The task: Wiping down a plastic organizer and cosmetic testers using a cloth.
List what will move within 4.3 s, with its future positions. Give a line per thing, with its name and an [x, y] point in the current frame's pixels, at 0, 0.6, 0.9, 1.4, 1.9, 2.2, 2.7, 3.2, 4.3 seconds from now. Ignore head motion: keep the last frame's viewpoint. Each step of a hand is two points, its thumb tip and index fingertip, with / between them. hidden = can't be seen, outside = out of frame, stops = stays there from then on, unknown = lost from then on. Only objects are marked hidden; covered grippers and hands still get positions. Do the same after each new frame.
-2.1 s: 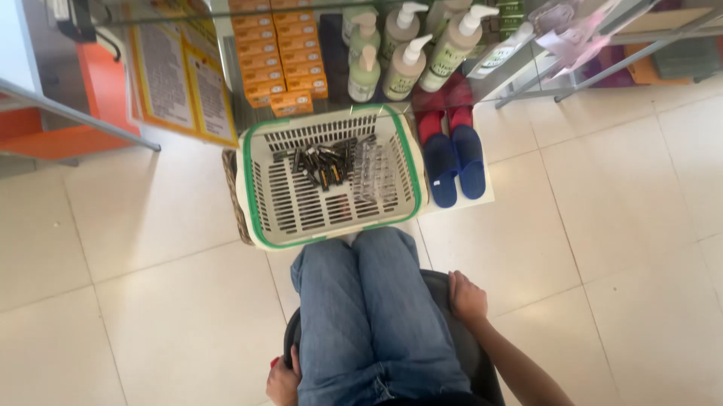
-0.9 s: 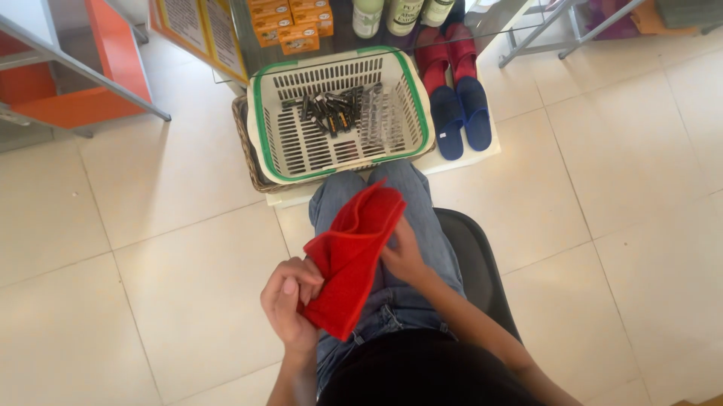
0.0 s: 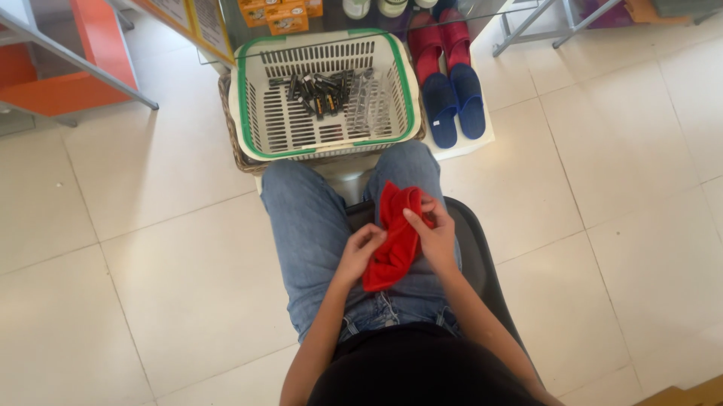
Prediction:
red cloth: [394, 237] [374, 218] [300, 253] [284, 261] [284, 251] [277, 238] [290, 259] [284, 274] [299, 264]
clear plastic grid organizer: [368, 104] [368, 104] [368, 104] [368, 104] [362, 100] [363, 88] [380, 185] [347, 214] [433, 241]
left hand: [388, 241]/[388, 241] [388, 239]/[380, 223] [195, 303]/[178, 302] [281, 243]/[293, 243] [301, 237]/[301, 232] [267, 242]/[264, 230] [346, 244]/[336, 226] [376, 252]/[348, 225] [398, 284]/[380, 242]
right hand: [407, 213]/[412, 214] [387, 223]/[394, 216] [410, 185]/[415, 184] [380, 135]/[393, 129] [391, 115]/[400, 112] [405, 118]/[398, 114] [412, 226]/[445, 158] [404, 246]/[414, 187] [447, 210]/[431, 161]

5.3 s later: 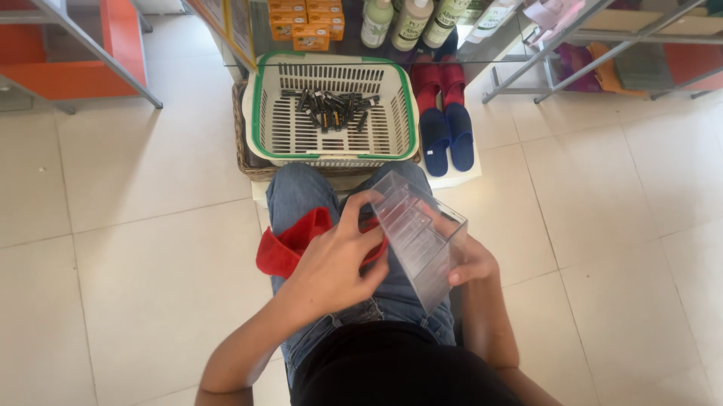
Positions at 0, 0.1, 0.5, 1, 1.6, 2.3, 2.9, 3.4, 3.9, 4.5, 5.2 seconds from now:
red cloth: [305, 241] [309, 245] [325, 243] [311, 244] [310, 234] [323, 236] [342, 260] [327, 241] [344, 268] [323, 244] [320, 246]
clear plastic grid organizer: [418, 237] [417, 249] [449, 238] [426, 258] [427, 266] [441, 231] [431, 251] [435, 249] [430, 243] [428, 256] [425, 252]
left hand: [383, 259]/[383, 235] [380, 269]/[379, 259] [373, 258]/[395, 236] [390, 272]/[395, 239] [378, 257]/[382, 228] [377, 250]/[390, 223] [379, 261]/[407, 235] [396, 267]/[412, 227] [385, 265]/[410, 230] [391, 266]/[399, 229] [392, 268]/[412, 223]
right hand: [454, 277]/[417, 204] [456, 285]/[410, 215] [451, 222]/[431, 199] [474, 287]/[423, 215] [476, 272]/[418, 210] [492, 233]/[431, 184] [471, 274]/[429, 210] [468, 262]/[416, 221] [465, 257]/[422, 211] [462, 271]/[427, 225] [467, 250]/[425, 215]

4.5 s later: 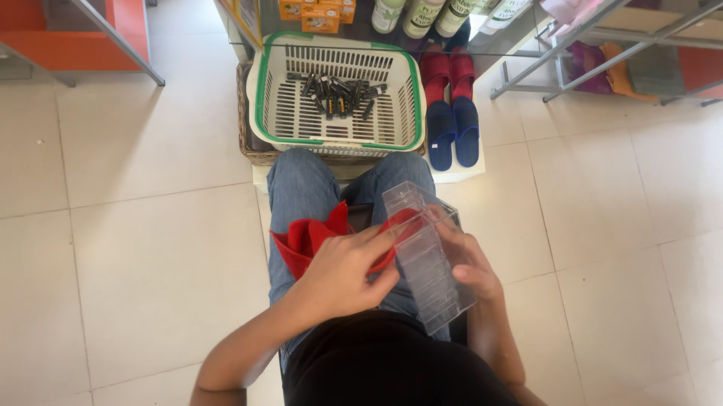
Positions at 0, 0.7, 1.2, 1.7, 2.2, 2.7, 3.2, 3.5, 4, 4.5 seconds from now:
red cloth: [322, 239] [320, 241] [349, 252] [324, 238] [332, 242] [349, 266] [330, 231] [364, 259] [319, 235] [353, 244]
clear plastic grid organizer: [428, 255] [426, 251] [423, 224] [428, 242] [440, 239] [433, 246] [431, 239] [458, 247] [425, 247] [471, 229]
left hand: [390, 264]/[400, 227] [392, 266]/[414, 221] [366, 264]/[394, 215] [386, 279]/[412, 237] [395, 269]/[424, 220] [387, 276]/[413, 242] [392, 243]/[410, 213] [408, 279]/[440, 234] [380, 240]/[392, 218] [406, 230]/[423, 207]
right hand: [462, 271]/[428, 223] [468, 250]/[426, 213] [467, 221]/[419, 176] [456, 264]/[437, 212] [491, 233]/[441, 187] [471, 260]/[431, 217] [473, 255]/[441, 202] [426, 240]/[447, 198] [472, 282]/[438, 212] [516, 238]/[475, 183]

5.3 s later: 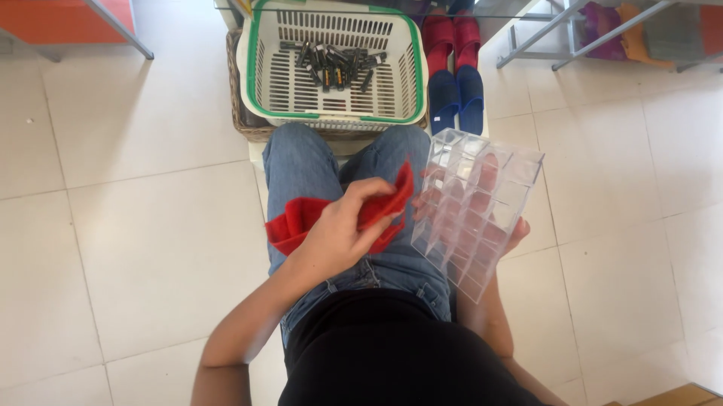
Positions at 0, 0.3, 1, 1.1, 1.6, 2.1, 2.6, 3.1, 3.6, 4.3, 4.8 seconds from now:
red cloth: [328, 220] [328, 223] [344, 245] [348, 240] [324, 233] [331, 229] [347, 234] [332, 229] [351, 243] [352, 249] [338, 240]
clear plastic grid organizer: [476, 211] [468, 214] [451, 226] [467, 223] [446, 235] [453, 220] [481, 191] [436, 211] [491, 192] [499, 202] [471, 222]
left hand: [388, 221]/[392, 188] [398, 220]/[410, 191] [380, 226]/[403, 221] [378, 236]/[399, 223] [400, 271]/[415, 240] [414, 273]/[429, 242] [387, 232]/[412, 214] [413, 266]/[437, 226] [386, 247]/[416, 202] [398, 259]/[430, 216] [424, 276]/[431, 232]
right hand: [526, 223]/[482, 158] [520, 225]/[479, 164] [504, 252]/[453, 183] [519, 239]/[472, 170] [491, 281]/[459, 224] [500, 238]/[453, 174] [517, 199]/[481, 139] [482, 227]/[441, 164] [539, 206]/[495, 134] [506, 186]/[440, 170] [514, 240]/[459, 171]

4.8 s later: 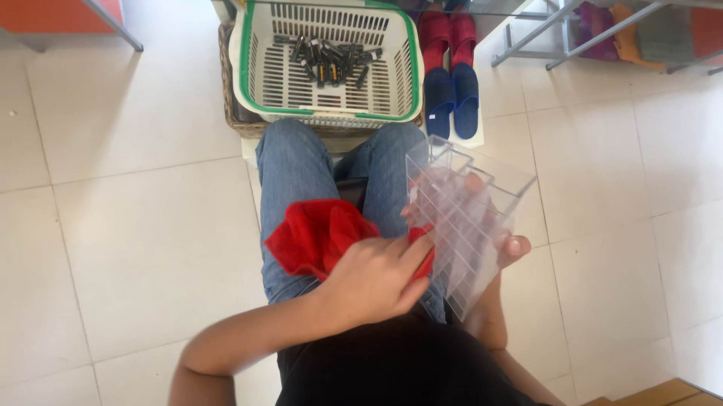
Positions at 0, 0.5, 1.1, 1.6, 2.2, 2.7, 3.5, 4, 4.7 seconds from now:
clear plastic grid organizer: [465, 222] [462, 200] [453, 189] [431, 204] [464, 184] [449, 214] [458, 203] [470, 185] [459, 183]
left hand: [418, 276]/[426, 232] [414, 274]/[444, 225] [375, 232]/[360, 197] [402, 280]/[416, 247] [384, 278]/[408, 242] [410, 309]/[428, 295] [415, 280]/[434, 251] [409, 292]/[447, 258] [397, 271]/[422, 252]
right hand: [508, 240]/[454, 171] [516, 212]/[463, 143] [498, 201]/[454, 136] [477, 213]/[433, 153] [516, 191]/[471, 120] [491, 235]/[452, 148] [495, 227]/[454, 147] [522, 196]/[479, 127] [498, 207]/[458, 130]

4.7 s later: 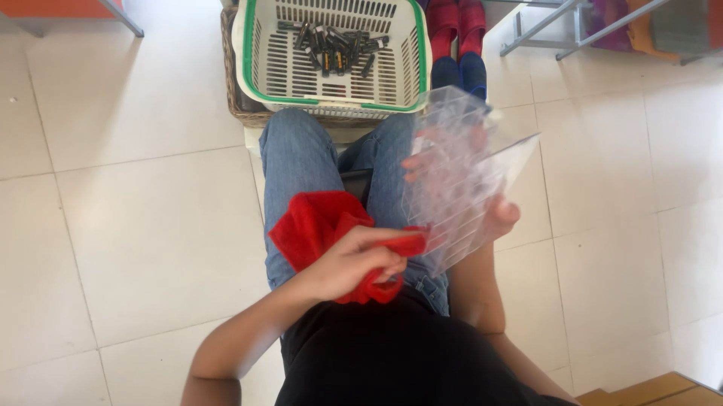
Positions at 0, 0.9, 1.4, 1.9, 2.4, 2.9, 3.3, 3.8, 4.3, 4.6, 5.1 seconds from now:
red cloth: [336, 241] [338, 240] [331, 236] [327, 228] [328, 227] [325, 242] [288, 209] [317, 210] [329, 202] [332, 201] [329, 208]
clear plastic grid organizer: [464, 178] [524, 188] [466, 194] [472, 191] [453, 197] [396, 192] [418, 175] [404, 173] [418, 167] [439, 173] [407, 177]
left hand: [398, 265]/[424, 247] [392, 291]/[430, 262] [412, 268]/[436, 238] [411, 256]/[438, 220] [406, 237]/[413, 221] [332, 198]/[345, 188] [324, 221]/[318, 201] [377, 215]/[382, 187] [416, 194]/[419, 154] [429, 191]/[436, 154] [434, 207]/[441, 173]
right hand: [505, 204]/[465, 123] [567, 209]/[533, 137] [501, 236]/[483, 161] [522, 205]/[472, 136] [504, 173]/[435, 137] [459, 204]/[439, 136] [471, 211]/[481, 138] [447, 223]/[479, 149] [452, 220]/[491, 152] [459, 216]/[497, 164] [434, 210]/[465, 167]

